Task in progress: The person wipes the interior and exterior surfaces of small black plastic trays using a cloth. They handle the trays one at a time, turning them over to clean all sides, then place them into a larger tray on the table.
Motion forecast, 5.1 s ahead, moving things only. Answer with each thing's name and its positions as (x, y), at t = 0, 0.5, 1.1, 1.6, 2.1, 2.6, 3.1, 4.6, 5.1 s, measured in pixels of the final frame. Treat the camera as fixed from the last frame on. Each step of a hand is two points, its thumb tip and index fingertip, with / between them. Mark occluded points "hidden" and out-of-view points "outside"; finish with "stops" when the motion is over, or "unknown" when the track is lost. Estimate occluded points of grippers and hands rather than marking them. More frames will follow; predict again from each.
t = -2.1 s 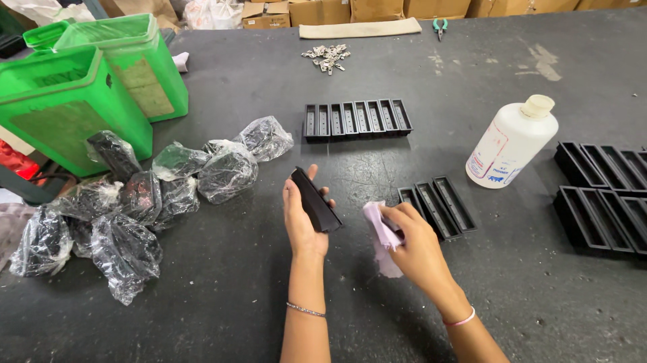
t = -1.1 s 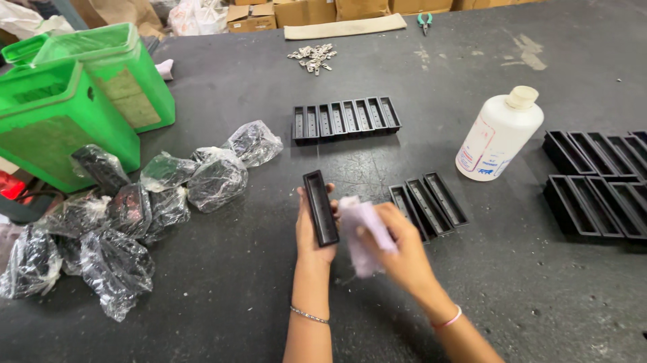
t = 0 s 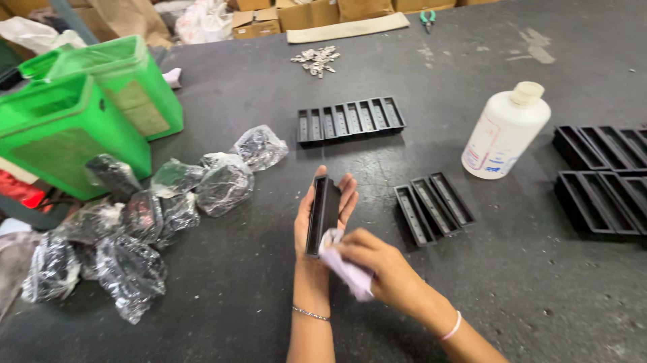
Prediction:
small black plastic tray: (322, 216) (313, 214) (326, 213) (334, 212) (322, 208) (306, 210) (305, 211) (312, 216) (327, 217)
light purple cloth: (347, 265) (367, 257) (398, 217) (397, 218) (396, 219) (394, 220) stops
left hand: (311, 188)/(325, 167) (299, 189)/(309, 166) (305, 183)/(321, 167) (318, 184)/(324, 169) (301, 186)/(319, 178) (301, 194)/(308, 183) (300, 194)/(306, 179) (306, 191)/(320, 179) (310, 188)/(333, 180)
right hand: (346, 279)/(336, 253) (362, 256)/(356, 242) (394, 210)/(393, 193) (392, 212)/(391, 198) (391, 213)/(390, 201) stops

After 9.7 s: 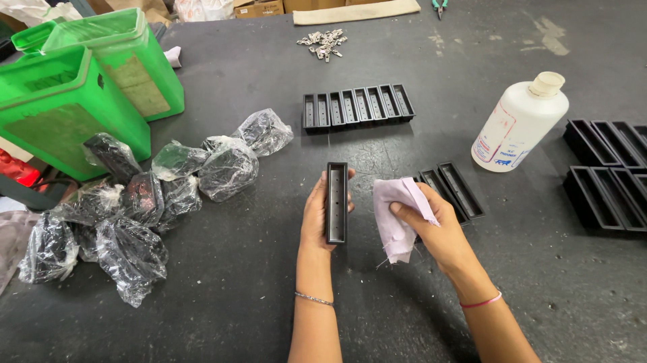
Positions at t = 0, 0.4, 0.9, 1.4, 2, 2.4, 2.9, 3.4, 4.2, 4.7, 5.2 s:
small black plastic tray: (337, 203) (336, 203) (340, 204) (334, 207) (337, 205) (384, 228) (332, 206) (310, 200) (320, 197) (370, 224) (347, 203)
light purple cloth: (399, 214) (396, 216) (380, 219) (364, 234) (366, 232) (413, 206) (366, 245) (375, 242) (380, 237) (401, 193) (353, 225)
left hand: (322, 173)/(344, 169) (322, 174)/(344, 169) (314, 175)/(329, 175) (311, 176)/(329, 181) (320, 176)/(337, 180) (375, 187)/(388, 191) (309, 177)/(324, 184) (282, 178)/(304, 175) (288, 178)/(304, 173) (371, 186)/(377, 186) (338, 179)/(339, 180)
right hand: (395, 207)/(393, 193) (392, 209)/(389, 193) (374, 215)/(379, 195) (365, 225)/(362, 221) (355, 234)/(364, 213) (404, 200)/(412, 188) (354, 237)/(363, 226) (363, 232)/(367, 221) (369, 226)/(374, 216) (403, 207)/(403, 178) (379, 238)/(353, 221)

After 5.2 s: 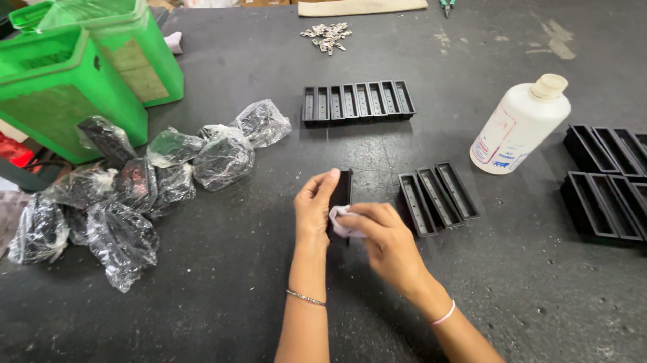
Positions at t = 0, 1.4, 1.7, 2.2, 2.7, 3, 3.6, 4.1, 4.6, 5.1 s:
small black plastic tray: (342, 200) (317, 195) (316, 195) (320, 196) (352, 203) (357, 206) (348, 203) (345, 202) (334, 203) (333, 203)
light purple cloth: (345, 222) (349, 251) (348, 250) (349, 250) (400, 204) (402, 202) (405, 201) (406, 202) (406, 203) (439, 190)
left hand: (333, 175)/(335, 177) (299, 166)/(316, 171) (297, 167)/(316, 170) (301, 164)/(320, 172) (335, 169)/(355, 167) (341, 173)/(361, 171) (325, 173)/(343, 181) (324, 171)/(347, 172) (316, 176)/(335, 175) (309, 174)/(337, 178)
right hand: (370, 236)/(344, 218) (375, 250)/(345, 248) (373, 251)/(345, 250) (374, 250)/(346, 248) (401, 198)/(402, 175) (405, 193)/(407, 174) (409, 190)/(411, 171) (410, 192)/(412, 172) (411, 192)/(412, 174) (449, 178)/(456, 158)

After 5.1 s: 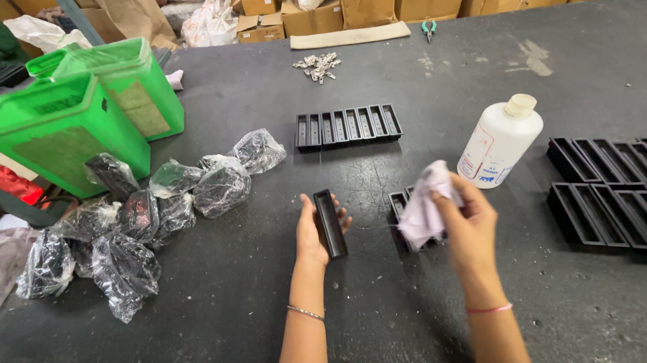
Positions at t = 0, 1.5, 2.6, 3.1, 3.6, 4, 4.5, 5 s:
small black plastic tray: (330, 224) (434, 236) (548, 210) stops
small black plastic tray: (401, 215) (401, 215) (401, 215) (397, 220) (370, 199) (363, 202) (357, 203) (348, 202)
light purple cloth: (428, 205) outside outside outside (558, 64) (506, 91) (502, 96) (553, 21)
white plastic bottle: (498, 143) (498, 143) (498, 143) (498, 143) (498, 143) (485, 142) (489, 144) (470, 86)
left hand: (304, 196)/(331, 199) (444, 196)/(461, 205) (500, 207)/(488, 183) (394, 209)/(382, 214) (359, 189)/(362, 196) (347, 190)/(357, 182) (335, 190)/(353, 179) (326, 186)/(347, 176)
right hand: (435, 193)/(441, 174) outside outside outside (554, 80)/(566, 60) (500, 94)/(505, 68) (485, 96)/(497, 86) outside/(525, 9)

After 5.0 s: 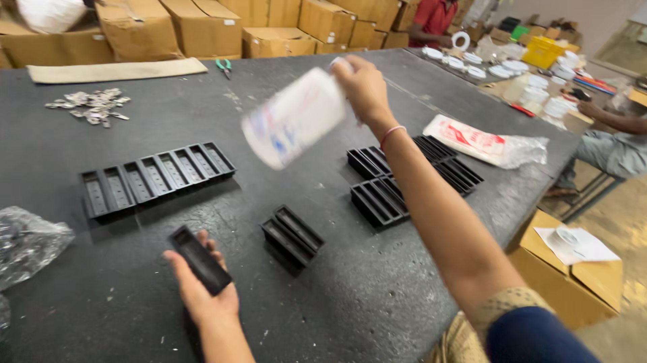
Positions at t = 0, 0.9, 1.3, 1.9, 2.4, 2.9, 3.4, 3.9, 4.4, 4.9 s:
small black plastic tray: (200, 260) (198, 262) (192, 260) (222, 252) (208, 261) (189, 268) (210, 259) (216, 256) (236, 251) (256, 259)
light purple cloth: (340, 67) (301, 116) (312, 83) (288, 218) (265, 230) (244, 238) (262, 229) (267, 228) (270, 221) (265, 224)
white plastic bottle: (294, 118) (306, 159) (315, 155) stops
left hand: (162, 252)/(187, 231) (154, 249)/(181, 231) (142, 243)/(177, 225) (192, 241)/(207, 236) (170, 254)/(188, 243) (150, 256)/(183, 248) (171, 250)/(205, 238) (179, 243)/(209, 233) (206, 237)/(208, 221) (237, 234)/(230, 222)
right hand: (318, 45)/(318, 56) (285, 109)/(298, 100) (303, 74)/(313, 77) (295, 185)/(264, 190) (279, 194)/(245, 214) (258, 207)/(240, 212) (274, 207)/(254, 215) (275, 208)/(259, 211) (273, 213)/(267, 190) (265, 227)/(260, 201)

